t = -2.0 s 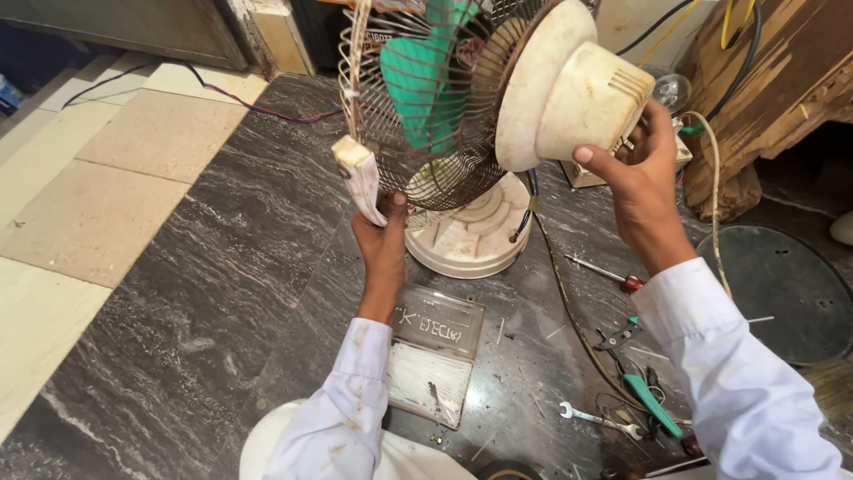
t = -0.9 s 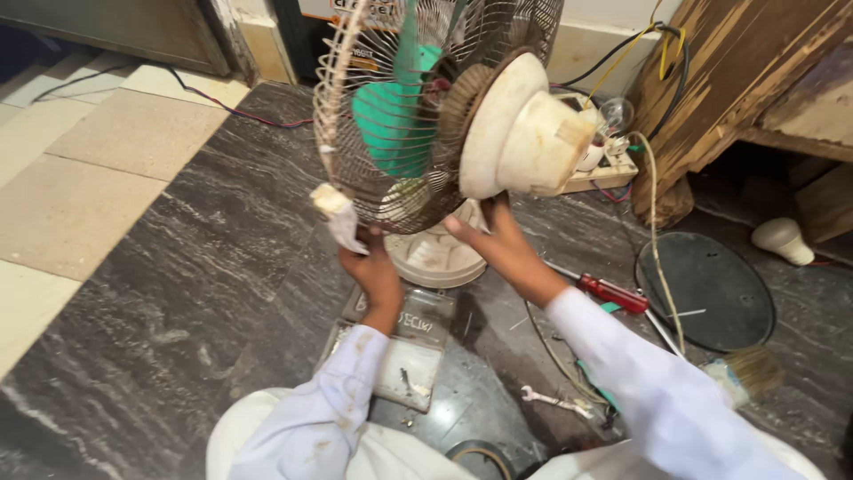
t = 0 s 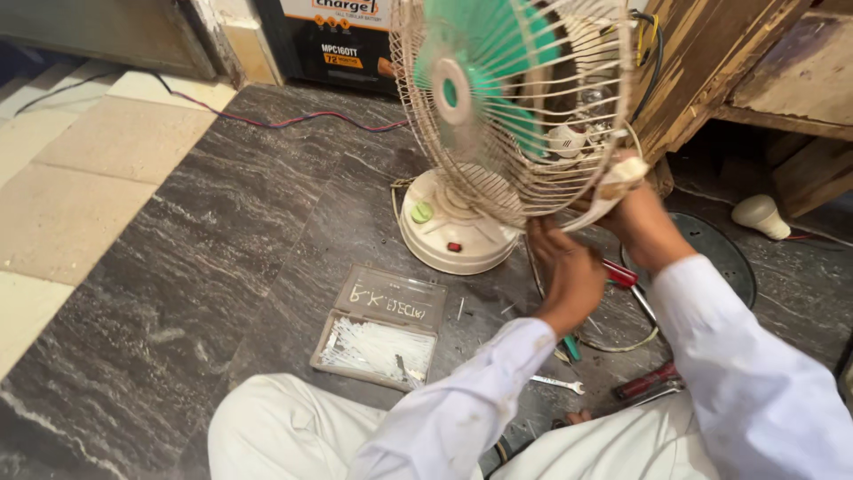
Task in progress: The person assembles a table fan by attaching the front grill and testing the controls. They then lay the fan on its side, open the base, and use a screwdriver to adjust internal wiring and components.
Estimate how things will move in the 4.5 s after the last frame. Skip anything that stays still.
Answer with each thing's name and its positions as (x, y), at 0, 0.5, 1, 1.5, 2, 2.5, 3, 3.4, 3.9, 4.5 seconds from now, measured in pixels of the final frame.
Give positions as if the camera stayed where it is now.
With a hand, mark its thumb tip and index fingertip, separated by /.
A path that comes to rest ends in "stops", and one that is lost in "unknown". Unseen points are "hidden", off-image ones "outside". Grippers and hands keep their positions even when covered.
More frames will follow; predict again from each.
left hand: (595, 250)/(541, 212) (440, 226)/(429, 202) (456, 245)/(451, 233) (464, 241)/(448, 232) (462, 232)/(454, 229) stops
right hand: (613, 159)/(588, 165) (591, 208)/(613, 185) (615, 190)/(622, 165) (618, 187)/(630, 157) (616, 184)/(623, 156) (615, 183)/(627, 154) (614, 182)/(624, 155) (614, 181)/(623, 155) (615, 180)/(632, 147) (515, 266)/(501, 247)

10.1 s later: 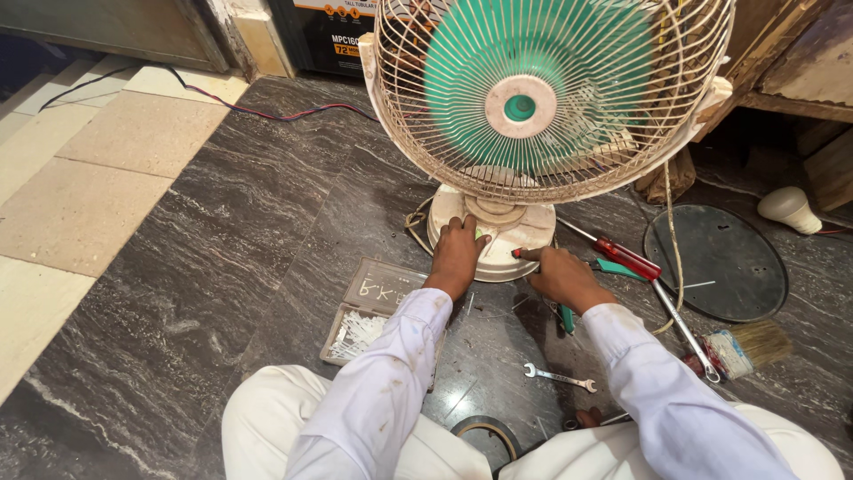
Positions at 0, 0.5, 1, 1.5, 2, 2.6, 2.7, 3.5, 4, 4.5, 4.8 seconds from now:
right hand: (532, 281)/(520, 254) (530, 280)/(520, 253) (534, 279)/(518, 253) (530, 281)/(519, 253) (530, 282)/(518, 252) (528, 282)/(518, 252) (527, 282)/(518, 252) (528, 282)/(517, 252) (529, 282)/(517, 251) (522, 250)/(524, 208) (512, 248)/(512, 215)

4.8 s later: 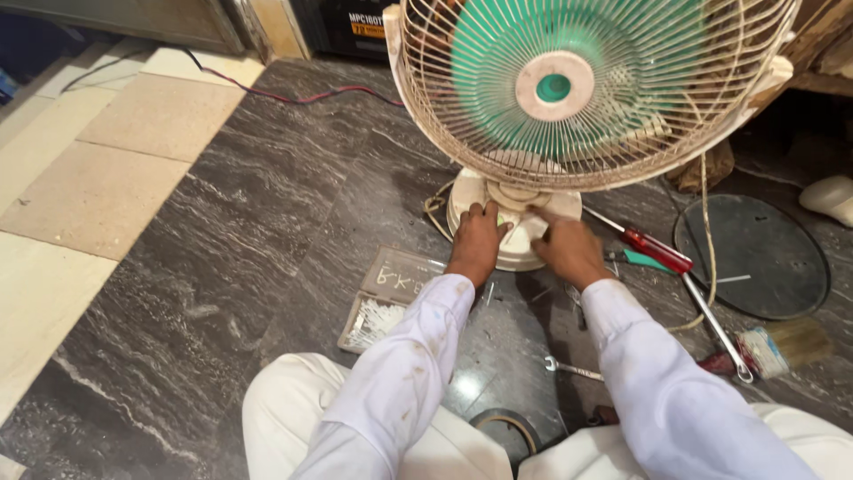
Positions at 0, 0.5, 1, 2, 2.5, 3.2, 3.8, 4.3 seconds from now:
right hand: (537, 240)/(538, 205) (550, 252)/(545, 242) (544, 264)/(543, 255) (543, 267)/(544, 240) stops

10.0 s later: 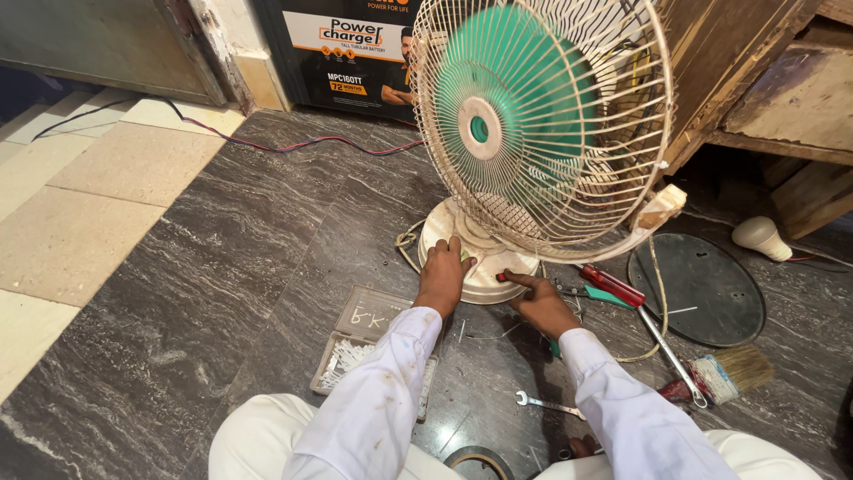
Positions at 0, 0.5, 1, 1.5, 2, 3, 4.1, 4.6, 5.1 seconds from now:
left hand: (475, 262)/(456, 248) (475, 261)/(456, 249) (475, 261)/(455, 248) (475, 261)/(455, 248) (474, 260)/(455, 248) (474, 260)/(454, 246) (474, 261)/(453, 247) (466, 255)/(457, 247) (455, 258)/(458, 247)

